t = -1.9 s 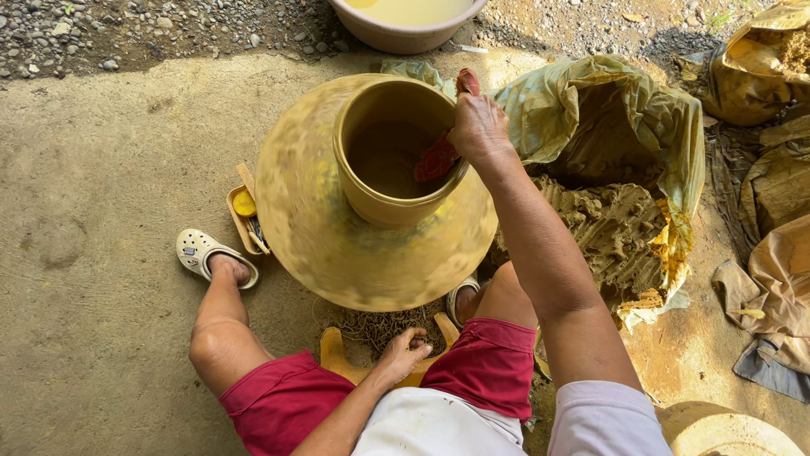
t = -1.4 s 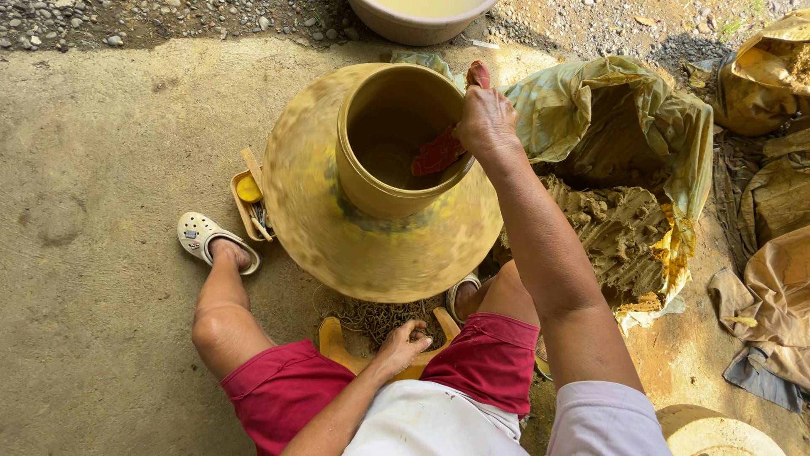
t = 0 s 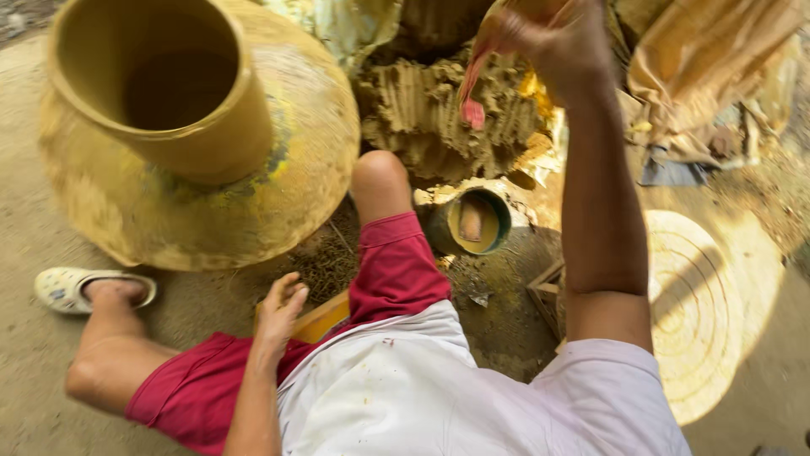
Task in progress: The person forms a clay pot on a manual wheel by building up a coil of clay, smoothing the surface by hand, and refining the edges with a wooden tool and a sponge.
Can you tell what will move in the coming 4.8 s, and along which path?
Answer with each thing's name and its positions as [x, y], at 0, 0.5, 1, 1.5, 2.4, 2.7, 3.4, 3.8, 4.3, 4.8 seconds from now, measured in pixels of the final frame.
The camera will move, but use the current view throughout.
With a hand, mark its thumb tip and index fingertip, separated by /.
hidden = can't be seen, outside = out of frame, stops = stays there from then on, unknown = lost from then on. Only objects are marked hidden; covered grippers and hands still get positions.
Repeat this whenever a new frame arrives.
flat wooden rib tool: [471, 222] [502, 217] [534, 212] [566, 207] [292, 87] [291, 90] [291, 99] [292, 97] [283, 90] [280, 89]
round pottery wheel: [200, 152] [200, 152] [200, 152] [215, 155] stops
clay pot: [158, 79] [158, 79] [158, 79] [158, 79] [180, 89] [174, 80] [174, 85] [173, 80] stops
left hand: [305, 291]/[299, 275] [301, 296]/[294, 279] [311, 303]/[305, 289] [140, 243]/[85, 258] [234, 37]/[261, 87] [233, 24]/[283, 94] [235, 27]/[257, 73] [244, 25]/[258, 70] [245, 21]/[252, 60] [244, 22]/[254, 56]

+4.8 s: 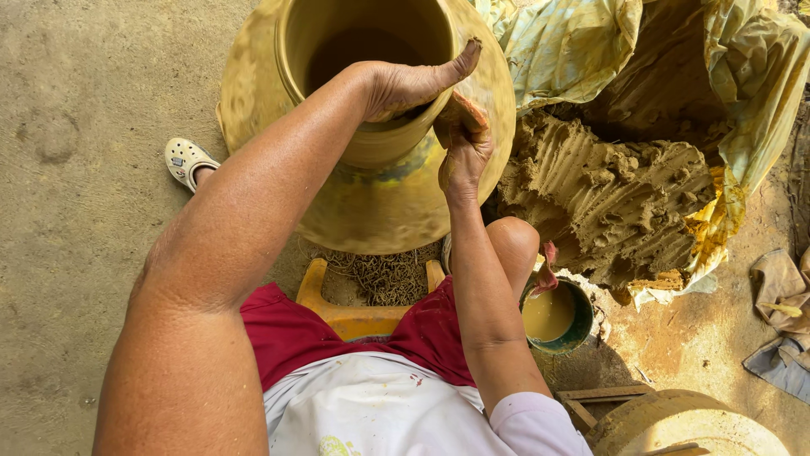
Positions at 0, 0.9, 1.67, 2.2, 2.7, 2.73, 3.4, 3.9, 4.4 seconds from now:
round pottery wheel: [368, 146] [368, 146] [368, 146] [368, 146] [368, 146] [368, 146] [363, 134] [352, 154] [352, 154]
left hand: [478, 55]/[456, 71] [483, 61]/[484, 126] [483, 72]/[481, 126] [490, 79]/[487, 122] unknown

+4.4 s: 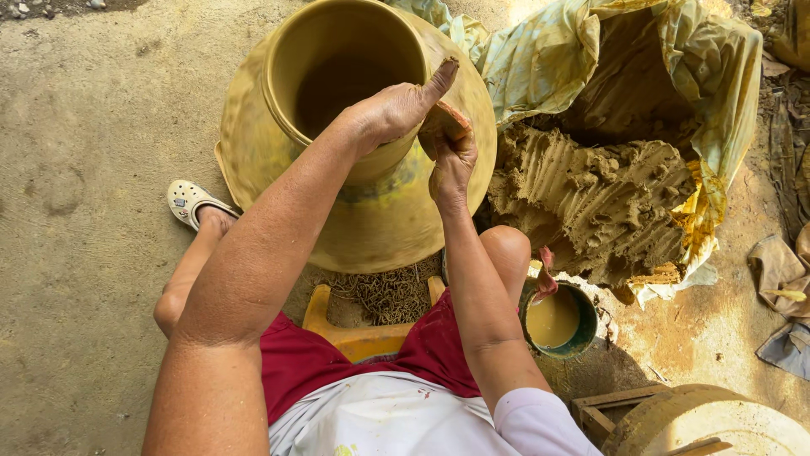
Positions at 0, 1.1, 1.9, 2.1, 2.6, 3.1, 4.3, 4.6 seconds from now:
flat wooden rib tool: [447, 125] [446, 131] [667, 217] [628, 286] [610, 310] [561, 298] [550, 311] [550, 311]
round pottery wheel: [358, 162] [358, 162] [358, 162] [358, 162] [358, 162] [358, 162] [349, 139] [349, 150]
clay pot: [348, 86] [344, 84] [348, 111] stops
left hand: [453, 67]/[448, 116] [458, 88]/[452, 128] [195, 195]/[198, 166] [193, 255]/[197, 228] [205, 297]/[212, 267] [227, 292]/[232, 265] [237, 182]/[214, 170] [247, 179]/[220, 172]
right hand: [438, 128]/[446, 112] [437, 134]/[443, 117] [623, 235]/[697, 209] [601, 289]/[646, 268] [587, 312]/[601, 301] [556, 298]/[571, 280] [633, 212]/[656, 197] [633, 212]/[652, 199]

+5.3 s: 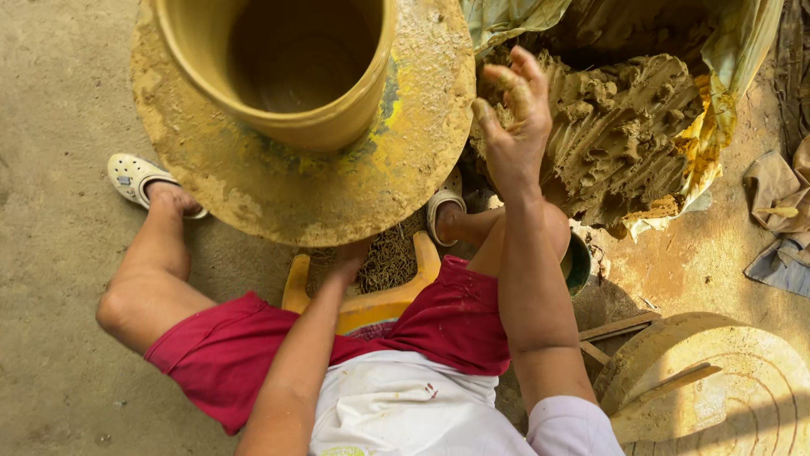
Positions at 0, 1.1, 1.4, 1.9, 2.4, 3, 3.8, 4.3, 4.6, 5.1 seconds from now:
thin trimming tool: hidden hidden [387, 287] [389, 331] [431, 174] [383, 156] [376, 158] [375, 156] [378, 158] [383, 155]
round pottery wheel: [304, 114] [304, 114] [304, 114] [304, 114] [310, 106] [302, 93] [302, 106] stops
left hand: [343, 224]/[343, 225] [381, 219]/[380, 218] [390, 278]/[397, 274] [385, 354]/[380, 344] [228, 164]/[158, 155] [245, 184]/[226, 205] [385, 259]/[382, 246] stops
right hand: [475, 101]/[486, 73] [497, 141]/[508, 112] [486, 148]/[486, 135] [415, 335]/[411, 313] [420, 128]/[422, 102] [374, 126]/[373, 102] [364, 126]/[362, 103] [361, 125]/[359, 102] [366, 128]/[364, 104] [373, 130]/[371, 106]

